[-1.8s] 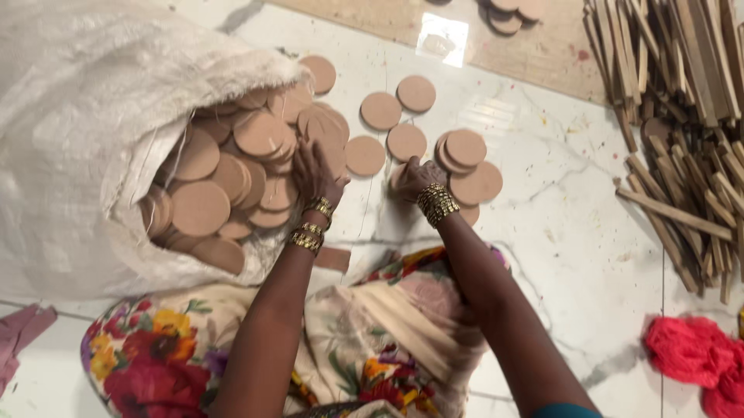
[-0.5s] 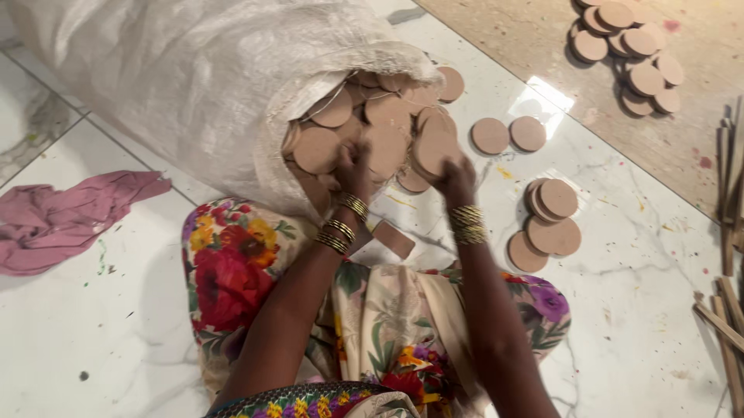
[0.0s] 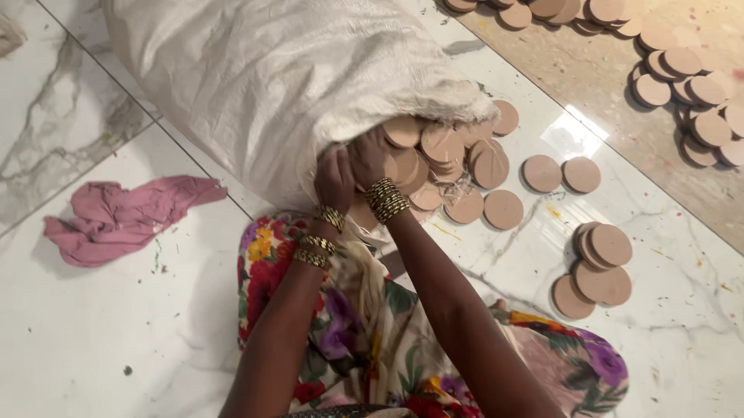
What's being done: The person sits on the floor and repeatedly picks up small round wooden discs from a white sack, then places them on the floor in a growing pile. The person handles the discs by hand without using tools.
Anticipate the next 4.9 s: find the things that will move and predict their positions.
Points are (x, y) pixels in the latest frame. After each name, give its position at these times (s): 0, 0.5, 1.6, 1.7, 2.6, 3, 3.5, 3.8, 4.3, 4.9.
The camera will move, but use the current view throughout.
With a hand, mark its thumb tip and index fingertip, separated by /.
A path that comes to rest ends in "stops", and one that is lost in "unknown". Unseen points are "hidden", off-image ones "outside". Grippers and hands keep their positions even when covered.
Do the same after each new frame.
white woven sack: (285, 87) (279, 100) (332, 82) (332, 82) (332, 82) (332, 82) (332, 82) (332, 82) (332, 82) (279, 69)
large round wooden disc: (603, 282) (603, 282) (584, 278) (581, 278) (552, 208) (552, 208) (541, 206) (531, 216) (438, 157) hidden
small round wooden disc: (572, 296) (572, 296) (572, 296) (572, 296) (533, 285) (526, 240) (557, 201) (540, 214) (436, 163) hidden
large round wooden disc: hidden hidden hidden hidden (447, 238) (447, 235) (452, 233) (452, 224) (387, 134) hidden
left hand: (345, 138)/(342, 131) (370, 162)/(359, 151) (462, 249)/(467, 220) (463, 248)/(468, 219) (458, 224)/(449, 218) (451, 221)/(445, 220) (458, 222)/(450, 217) (449, 207)/(446, 205) (376, 121)/(378, 129) (361, 142)/(350, 140)
right hand: (345, 134)/(354, 117) (385, 156)/(384, 143) (588, 251)/(625, 262) (573, 255)/(603, 262) (527, 254)/(547, 251) (524, 229)/(537, 229) (544, 197)/(575, 189) (541, 210)/(552, 195) (453, 159)/(446, 155) (350, 130)/(346, 114)

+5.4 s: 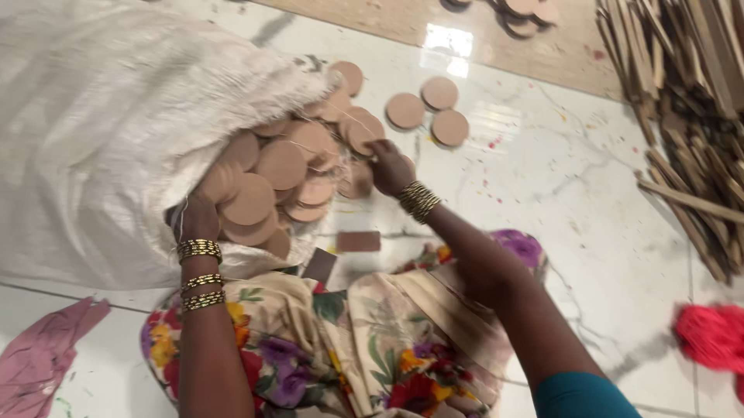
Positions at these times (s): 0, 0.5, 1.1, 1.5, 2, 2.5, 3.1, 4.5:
small round wooden disc: (405, 110) (405, 110) (405, 110) (405, 110) (405, 110) (399, 115) (383, 143) (377, 172)
small round wooden disc: (355, 179) (355, 179) (357, 188) (361, 198) (377, 204) (358, 193) (358, 192) (358, 213)
small round wooden disc: (390, 170) (390, 174) (361, 185) (363, 190) (382, 197) (362, 186) (361, 186) (364, 208)
left hand: (214, 178)/(205, 188) (348, 201)/(336, 179) (350, 191)/(330, 177) (370, 201)/(348, 183) (382, 213)/(363, 192) (364, 201)/(349, 187) (365, 198)/(351, 185) (361, 205)/(350, 198)
right hand: (362, 163)/(357, 142) (370, 198)/(373, 150) (353, 186)/(361, 154) (368, 183)/(360, 173) (374, 125)/(384, 97) (393, 112)/(402, 108) (383, 156)/(403, 141) (369, 183)/(383, 136)

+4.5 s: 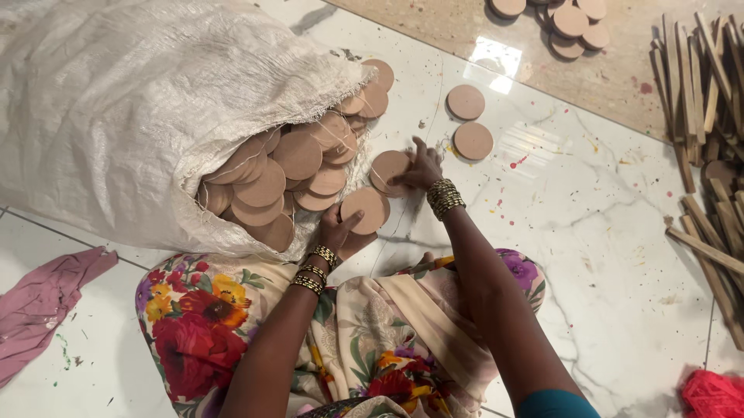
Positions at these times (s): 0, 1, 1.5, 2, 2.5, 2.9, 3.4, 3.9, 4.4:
white woven sack: (157, 116) (104, 123) (113, 120) (107, 113) (132, 108) (117, 116) (156, 106) (156, 126) (156, 126)
small round wooden disc: (392, 173) (290, 157) hidden hidden hidden hidden hidden hidden hidden
small round wooden disc: (472, 140) (472, 140) (472, 140) (472, 140) (472, 140) (472, 140) (472, 140) (471, 138) (397, 170)
small round wooden disc: (364, 210) (201, 164) hidden hidden hidden hidden hidden hidden hidden
left hand: (369, 203)/(360, 195) (197, 154)/(189, 140) (240, 137)/(241, 133) (237, 114)/(238, 99) (256, 142)/(238, 119) (247, 128)/(218, 101) (273, 148)/(224, 109) (360, 268)/(360, 211) (369, 233)/(358, 217)
right hand: (381, 183)/(405, 139) (301, 148)/(304, 136) (228, 120)/(247, 82) (229, 113)/(245, 92) (221, 89)/(228, 76) (245, 142)/(240, 128) (439, 171)/(451, 148) (443, 152)/(472, 119) (393, 184)/(397, 151)

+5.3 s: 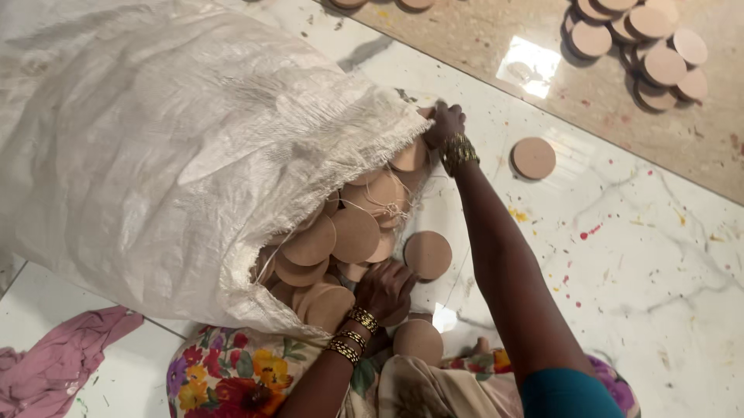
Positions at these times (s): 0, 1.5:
small round wooden disc: (534, 158) (443, 266)
left hand: (416, 275)/(407, 274) (402, 269)/(379, 263)
right hand: (421, 128)/(436, 95) (440, 243)/(443, 232)

